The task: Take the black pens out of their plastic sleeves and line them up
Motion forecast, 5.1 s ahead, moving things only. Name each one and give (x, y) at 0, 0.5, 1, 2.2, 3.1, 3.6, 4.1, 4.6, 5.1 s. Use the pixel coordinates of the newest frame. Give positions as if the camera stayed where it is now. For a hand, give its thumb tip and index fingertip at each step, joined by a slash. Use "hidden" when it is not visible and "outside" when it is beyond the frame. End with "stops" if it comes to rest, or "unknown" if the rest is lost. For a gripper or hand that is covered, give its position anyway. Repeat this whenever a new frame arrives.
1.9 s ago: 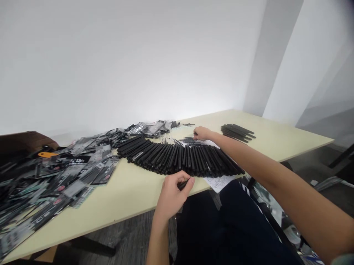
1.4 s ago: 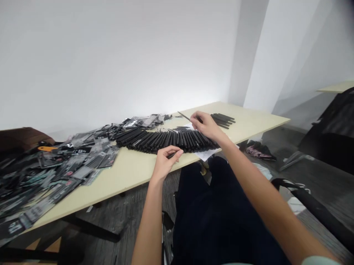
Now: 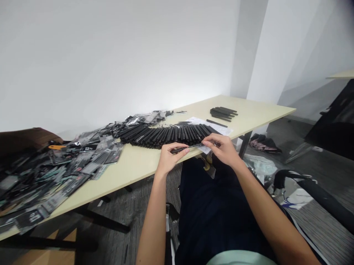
thin pen refill: hidden hidden hidden hidden hidden hidden (182, 123) (183, 113) (189, 126)
right hand: (204, 141)/(203, 144) (203, 145)/(200, 147) (209, 135)/(210, 137) (167, 123)/(169, 123) (169, 125)/(169, 127) (177, 121)/(178, 120) (187, 123)/(188, 123) (187, 115)/(187, 117) (196, 130)/(193, 130)

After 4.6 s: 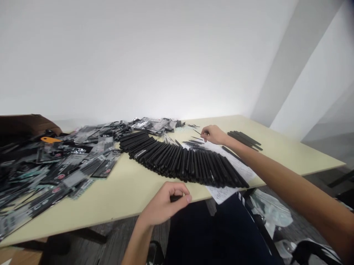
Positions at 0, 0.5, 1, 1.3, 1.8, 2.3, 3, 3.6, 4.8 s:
black pen: (176, 198) (183, 199) stops
thin pen refill: (197, 132) (210, 176) (210, 198) (210, 195) (213, 203) (212, 204) stops
left hand: (193, 197)/(186, 205) (205, 203)/(200, 200) (203, 206)/(199, 196) (204, 209)/(200, 198) (205, 208)/(201, 197) (205, 208)/(202, 199) (204, 206)/(201, 199) (205, 208)/(202, 201) (203, 204)/(198, 203)
right hand: (202, 137)/(202, 139) (223, 191)/(215, 180) (221, 200)/(217, 193) (226, 198)/(220, 191) (232, 198)/(225, 199) (228, 200)/(221, 200) (229, 199)/(222, 198) (224, 205)/(217, 200) (238, 198)/(223, 188)

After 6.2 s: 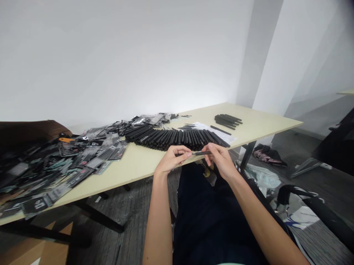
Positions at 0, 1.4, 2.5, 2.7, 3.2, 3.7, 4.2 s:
black pen: (184, 153) (189, 154) stops
right hand: (209, 143)/(203, 152) (207, 147)/(209, 165) (209, 152)/(208, 153) (209, 148)/(211, 162) (208, 150)/(209, 154) (207, 149)/(206, 151) (208, 145)/(208, 157)

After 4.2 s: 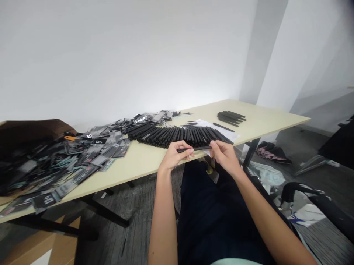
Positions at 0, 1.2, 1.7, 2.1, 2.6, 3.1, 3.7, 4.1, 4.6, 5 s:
left hand: (196, 150)/(192, 151) (195, 148)/(191, 150) (195, 149)/(191, 151) (196, 152)/(191, 152) (195, 149)/(191, 150) (194, 151)/(192, 150) (193, 148)/(189, 153) (193, 149)/(184, 156) (195, 149)/(186, 154) (190, 143)/(188, 146)
right hand: (211, 142)/(211, 154) (211, 143)/(209, 150) (210, 146)/(209, 151) (211, 145)/(216, 158) (211, 145)/(207, 144) (213, 143)/(214, 154) (207, 147)/(210, 161) (204, 150)/(208, 164) (203, 153)/(205, 161) (215, 140)/(211, 149)

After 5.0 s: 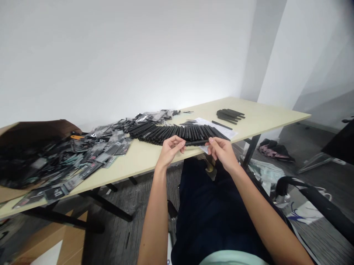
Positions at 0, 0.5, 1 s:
black pen: (194, 143) (176, 131) (178, 134)
left hand: (186, 141)/(184, 143) (176, 133)/(175, 136) (181, 131)/(180, 135)
right hand: (209, 138)/(206, 146) (224, 132)/(221, 139) (224, 132)/(222, 140)

